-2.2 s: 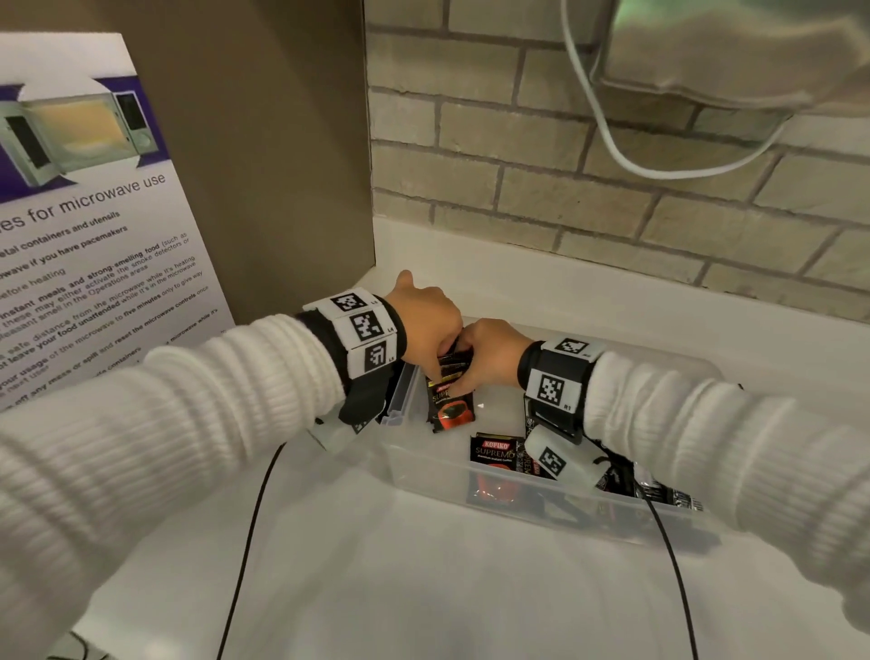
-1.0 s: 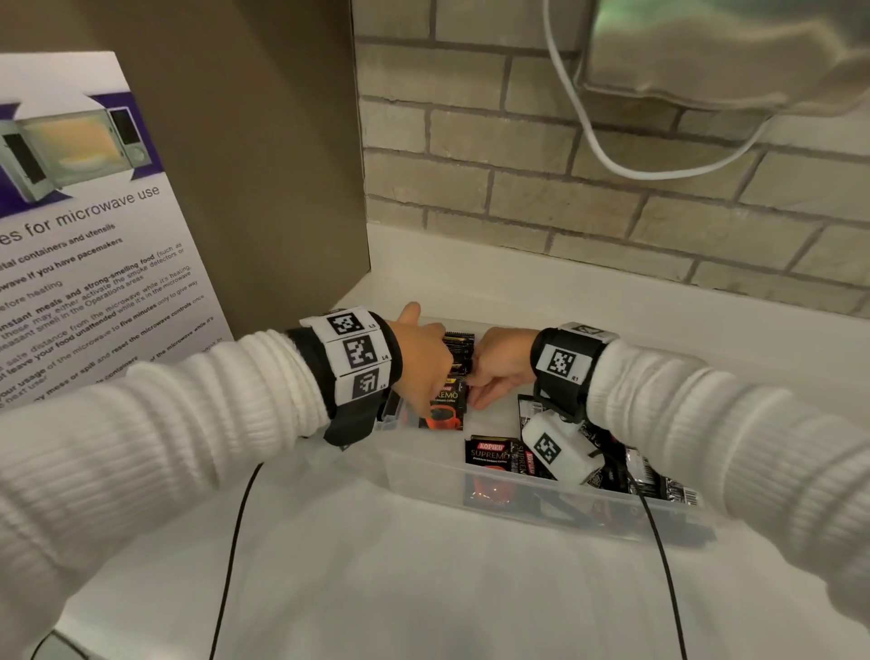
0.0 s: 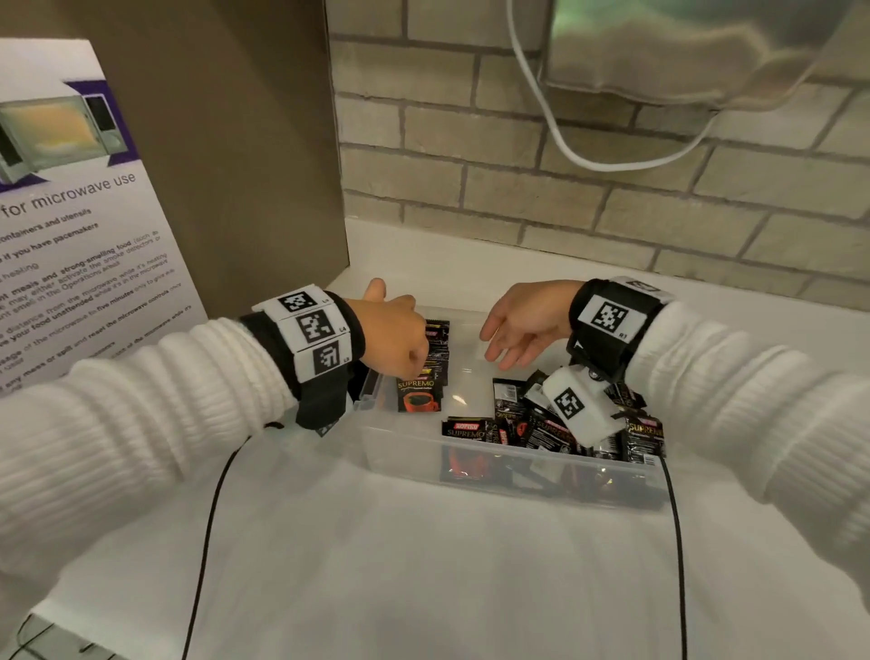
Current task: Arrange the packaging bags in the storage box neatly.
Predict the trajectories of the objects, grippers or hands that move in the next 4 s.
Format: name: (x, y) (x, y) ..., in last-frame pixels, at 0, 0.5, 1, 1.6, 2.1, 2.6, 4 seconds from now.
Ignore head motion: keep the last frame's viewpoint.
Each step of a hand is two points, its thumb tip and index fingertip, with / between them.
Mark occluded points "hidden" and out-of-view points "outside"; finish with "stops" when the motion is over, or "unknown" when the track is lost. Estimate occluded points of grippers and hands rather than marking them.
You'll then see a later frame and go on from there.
bunch of black coffee sachets: hidden hidden hidden hidden (589, 399) (597, 414) (502, 343)
left hand: (420, 362)/(398, 377) (411, 355)/(412, 372) (414, 357)/(419, 373) (408, 358)/(411, 365) (468, 365)/(472, 370) (507, 448)/(506, 445) (517, 333)/(509, 329)
right hand: (505, 346)/(489, 340) (501, 391)/(488, 377) (487, 381)/(480, 364) (454, 378)/(432, 377) (557, 356)/(541, 336) (626, 452)/(595, 409) (528, 346)/(513, 336)

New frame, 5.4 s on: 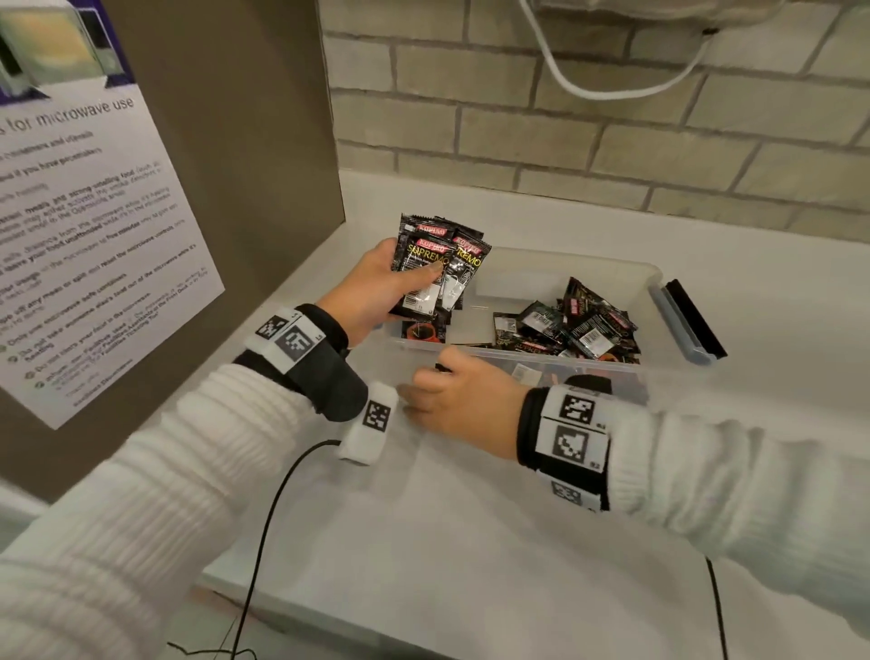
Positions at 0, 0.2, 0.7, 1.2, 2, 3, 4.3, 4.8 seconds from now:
bunch of black coffee sachets: (436, 268) (438, 268) (450, 246) (486, 242) (477, 254) (491, 258) (516, 263) (529, 251)
single black coffee sachet: (443, 369) (437, 427) (573, 315) hidden hidden hidden hidden hidden
left hand: (442, 267)/(433, 253) (442, 265)/(437, 251) (450, 238)/(450, 229) (487, 230)/(469, 231) (465, 250)/(477, 245) (452, 250)/(456, 234) (457, 258)/(462, 267) (434, 229)/(441, 197)
right hand: (481, 424)/(462, 425) (469, 406)/(466, 412) (572, 354)/(576, 295) (479, 227)/(491, 230) (507, 276)/(495, 256) (531, 260)/(531, 253) (545, 250)/(537, 262) (574, 239)/(551, 245)

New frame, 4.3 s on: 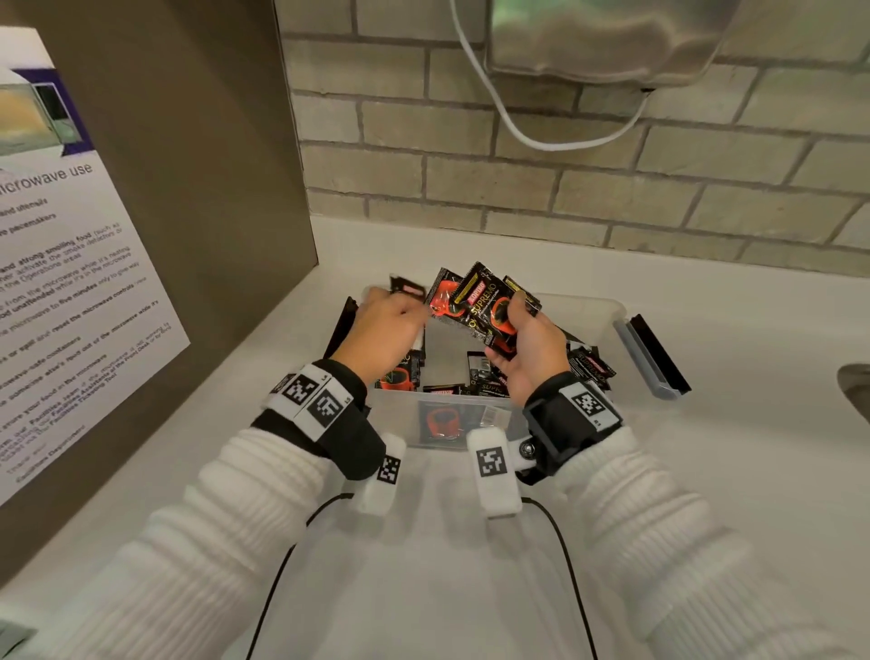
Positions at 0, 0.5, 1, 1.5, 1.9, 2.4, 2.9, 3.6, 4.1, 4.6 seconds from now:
bunch of black coffee sachets: (483, 308) (494, 297) (468, 295) (488, 307) (469, 306) (485, 312) (470, 331) (464, 315) (457, 300) (448, 301)
left hand: (425, 305)/(432, 312) (400, 279)/(406, 247) (441, 273)/(432, 289) (417, 296)/(435, 271) (443, 299)/(412, 271) (469, 326)/(460, 304) (444, 324)/(440, 316) (437, 278)/(438, 270) (477, 287)/(493, 295) (474, 272)/(501, 298)
right hand: (510, 293)/(504, 305) (537, 283)/(515, 288) (509, 273)/(486, 284) (503, 305)/(550, 282) (490, 314)/(505, 300) (482, 305)/(509, 299) (474, 333)/(482, 310) (475, 325)/(476, 298) (461, 295)/(451, 274) (429, 353)/(445, 239)

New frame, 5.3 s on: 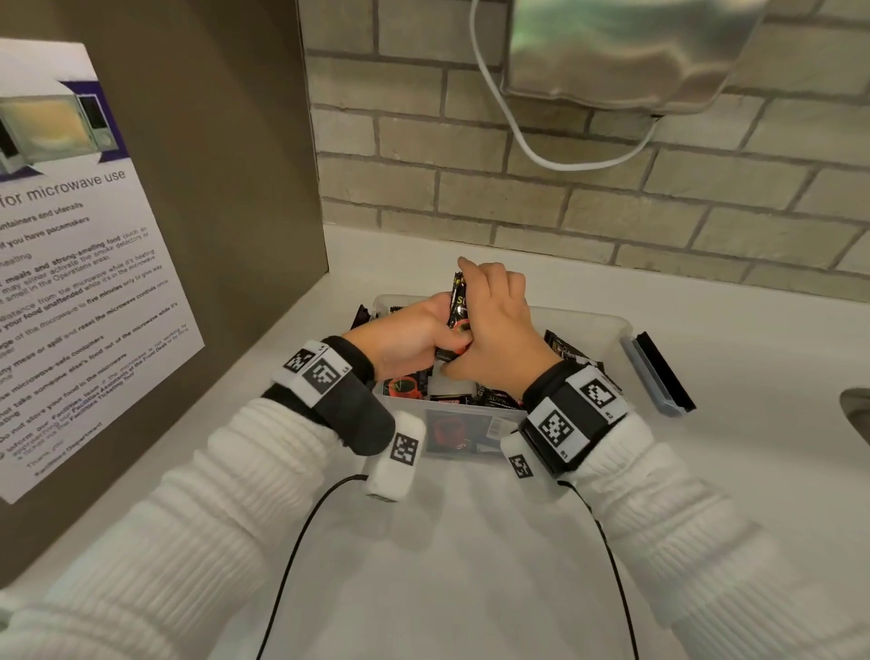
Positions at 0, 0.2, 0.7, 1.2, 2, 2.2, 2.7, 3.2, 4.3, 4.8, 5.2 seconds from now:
bunch of black coffee sachets: (457, 316) (457, 303) (412, 331) (389, 372) (394, 374) (393, 375) (406, 388) stops
bunch of black coffee sachets: hidden hidden hidden hidden hidden hidden hidden (519, 387) (504, 398) (501, 394) (513, 320)
left hand: (472, 349)/(492, 325) (462, 339)/(480, 308) (409, 347)/(404, 298) (369, 357)/(389, 358) (382, 360)/(404, 333) (384, 356)/(406, 337) (381, 361)/(403, 350) (412, 366)/(425, 326) (417, 367)/(426, 329) (424, 351)/(438, 330) (475, 292)/(464, 281)
right hand: (444, 360)/(461, 256) (421, 346)/(473, 243) (428, 322)/(435, 313) (410, 364)/(411, 346) (421, 379)/(423, 370) (411, 386)/(405, 376) (448, 379)/(440, 364) (489, 361)/(482, 334) (504, 397)/(485, 401) (518, 397)/(500, 397) (525, 328)/(506, 320)

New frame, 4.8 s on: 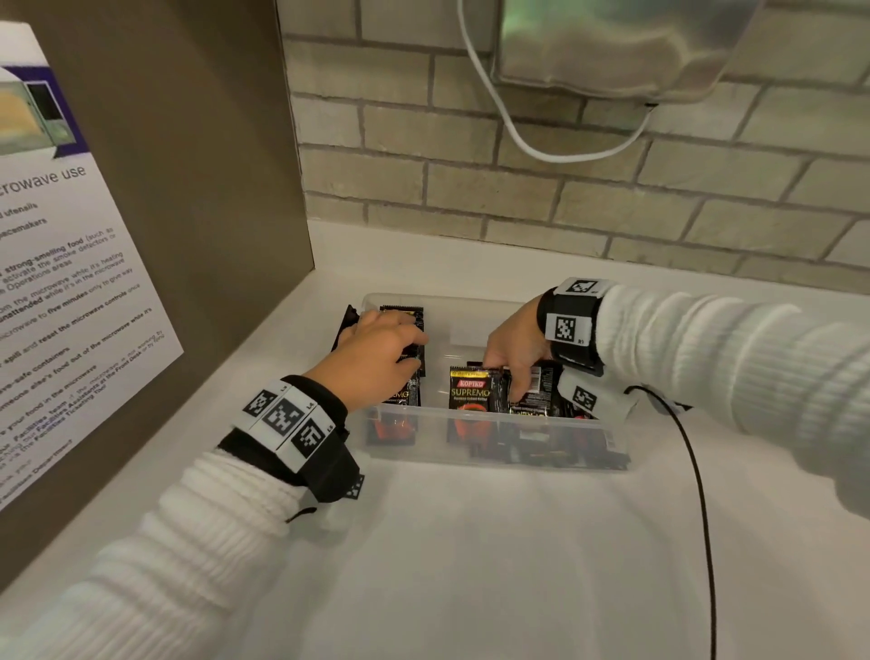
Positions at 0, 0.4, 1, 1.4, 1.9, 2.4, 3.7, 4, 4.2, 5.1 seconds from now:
bunch of black coffee sachets: (496, 396) (509, 320) (467, 325) (428, 318) (423, 294) (461, 333) (450, 332) (452, 323) (457, 312) (489, 319)
left hand: (416, 354)/(430, 331) (470, 293)/(457, 280) (468, 307)/(493, 316) (446, 315)/(451, 304) (437, 311)/(421, 289) (442, 345)/(477, 319) (431, 327)/(442, 288) (415, 304)/(426, 302) (437, 307)/(424, 297) (413, 304)/(420, 291)
right hand: (514, 398)/(496, 398) (521, 328)/(501, 320) (494, 314)/(491, 300) (476, 315)/(468, 309) (500, 327)/(500, 305) (471, 326)/(465, 308) (457, 349)/(456, 323) (479, 337)/(496, 299) (485, 329)/(509, 279) (493, 335)/(505, 314)

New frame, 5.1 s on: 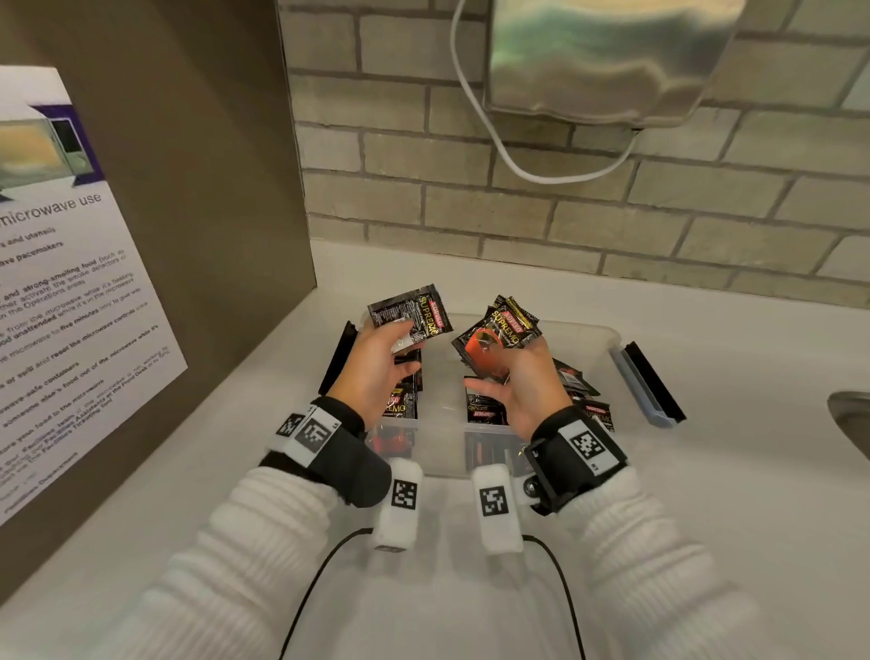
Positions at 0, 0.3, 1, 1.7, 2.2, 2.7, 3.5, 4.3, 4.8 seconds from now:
bunch of black coffee sachets: (483, 333) (463, 345) (461, 336) (436, 346) (445, 341) (419, 337) (386, 405) (387, 418) (384, 420)
left hand: (409, 320)/(416, 307) (425, 330)/(430, 301) (464, 305)/(448, 303) (446, 288)/(477, 314) (459, 356)/(464, 323) (415, 347)/(408, 301) (368, 370)/(388, 352) (365, 413)/(387, 356) (376, 385)/(388, 352)
right hand: (487, 349)/(499, 329) (460, 358)/(466, 335) (458, 344)/(463, 303) (417, 390)/(426, 291) (439, 368)/(442, 287) (428, 346)/(422, 338) (403, 414)/(403, 409) (433, 424)/(416, 425) (433, 428)/(419, 430)

